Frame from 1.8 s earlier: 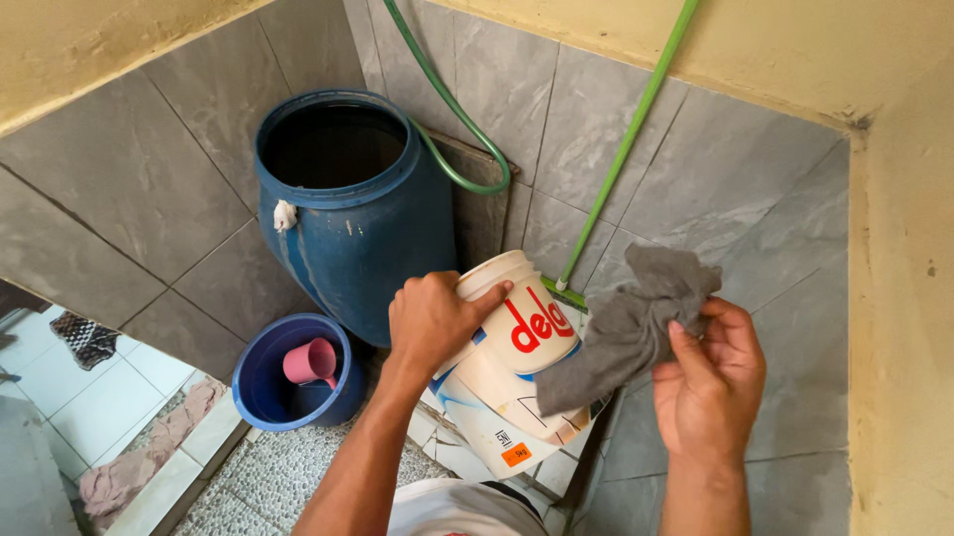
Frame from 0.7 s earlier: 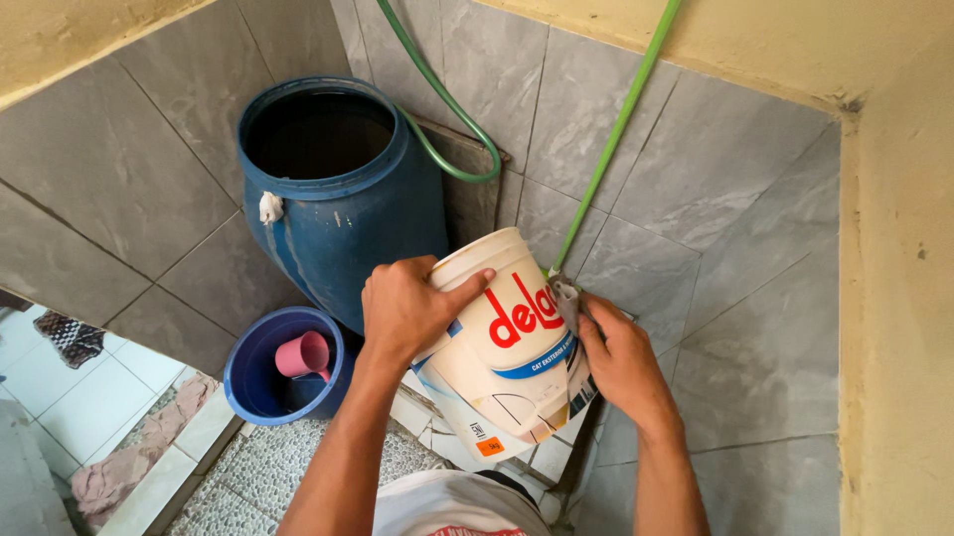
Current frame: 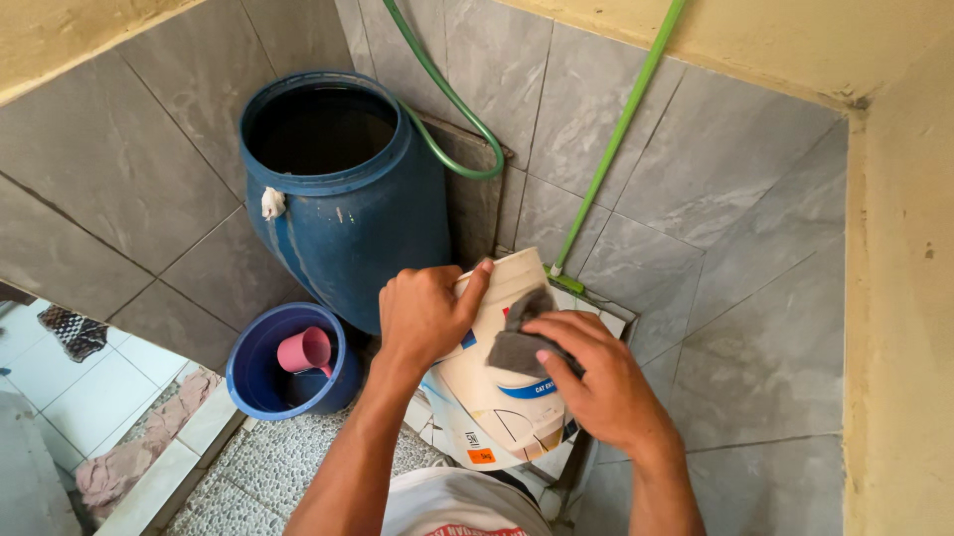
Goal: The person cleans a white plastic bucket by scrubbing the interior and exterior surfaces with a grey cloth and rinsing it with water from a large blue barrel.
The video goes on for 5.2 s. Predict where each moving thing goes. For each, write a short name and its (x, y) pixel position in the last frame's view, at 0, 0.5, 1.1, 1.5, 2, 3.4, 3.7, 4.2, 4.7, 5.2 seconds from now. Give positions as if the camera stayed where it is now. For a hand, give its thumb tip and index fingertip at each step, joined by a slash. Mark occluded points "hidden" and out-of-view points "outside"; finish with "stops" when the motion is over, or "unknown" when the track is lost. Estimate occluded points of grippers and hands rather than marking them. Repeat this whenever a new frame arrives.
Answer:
white plastic paint bucket with red lettering: (495, 365) (490, 348) (507, 375) (495, 309) (485, 291) (512, 317) (478, 280) (486, 281) (506, 302) (512, 313)
grey cloth: (526, 338) (534, 340) (550, 334) (635, 319) (551, 309) (628, 305) (542, 353) (587, 338) (620, 321) (628, 317)
left hand: (488, 264)/(461, 298) (457, 244)/(436, 285) (469, 260)/(443, 301) (361, 221)/(380, 278) (350, 238)/(378, 288) (395, 243)/(413, 288) (352, 230)/(382, 273) (361, 226)/(392, 266) (387, 233)/(406, 279) (396, 234)/(416, 272)
right hand: (545, 356)/(534, 327) (558, 360)/(548, 338) (573, 356)/(559, 333) (638, 319)/(622, 293) (558, 341)/(557, 313) (621, 313)/(628, 288) (550, 370)/(547, 347) (586, 351)/(585, 331) (616, 324)/(618, 301) (622, 321)/(626, 297)

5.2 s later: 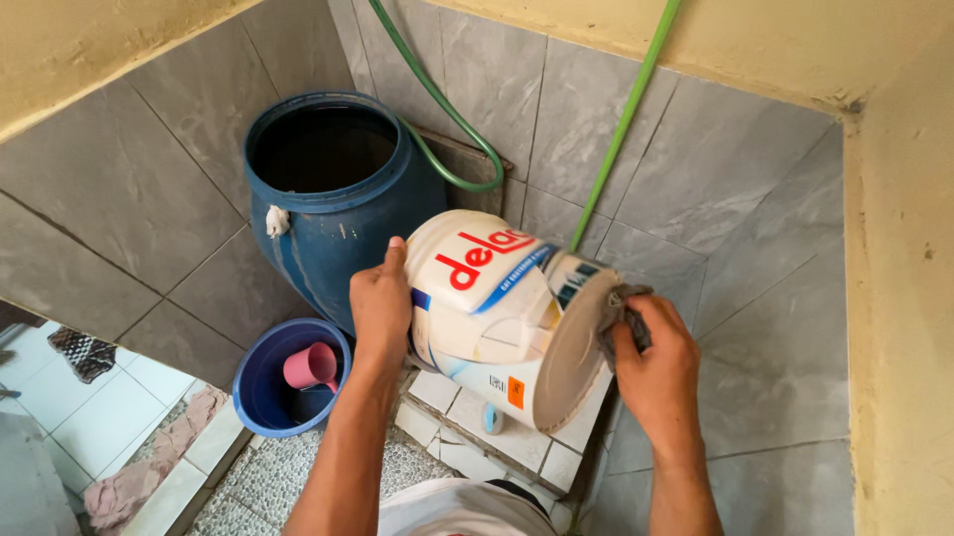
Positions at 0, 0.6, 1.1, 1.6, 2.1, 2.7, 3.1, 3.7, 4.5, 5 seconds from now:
white plastic paint bucket with red lettering: (510, 317) (505, 321) (503, 327) (502, 328) (505, 310) (504, 311) (486, 291) (489, 300) (508, 319) (501, 332)
grey cloth: (623, 319) (614, 316) (609, 320) (594, 332) (571, 352) (573, 343) (566, 384) (563, 381) (603, 329) (625, 333)
left hand: (396, 242)/(415, 279) (394, 248)/(412, 285) (397, 251)/(413, 299) (400, 246)/(414, 290) (386, 241)/(409, 282) (384, 245)/(407, 288) (364, 234)/(392, 281) (365, 244)/(396, 276) (392, 247)/(413, 287) (440, 252)/(434, 290)
right hand: (616, 322)/(620, 298) (611, 313)/(617, 292) (606, 314)/(614, 298) (594, 332)/(596, 309) (567, 356)/(574, 337) (569, 351)/(575, 326) (563, 379)/(557, 363) (557, 373)/(556, 354) (597, 313)/(603, 296) (632, 317)/(627, 310)

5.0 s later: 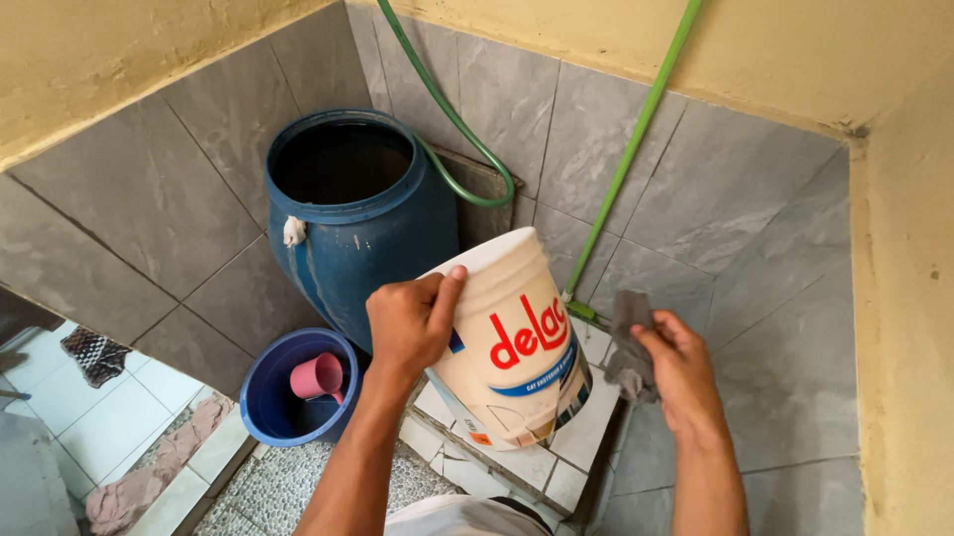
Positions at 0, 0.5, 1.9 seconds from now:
white plastic paint bucket with red lettering: (510, 342) (544, 342) (545, 354)
grey cloth: (630, 345) (635, 377) (633, 306)
left hand: (452, 263)/(444, 300) (546, 352)/(492, 366) (468, 346)/(494, 291)
right hand: (638, 330)/(633, 323) (640, 317)/(621, 314) (650, 315)/(639, 303)

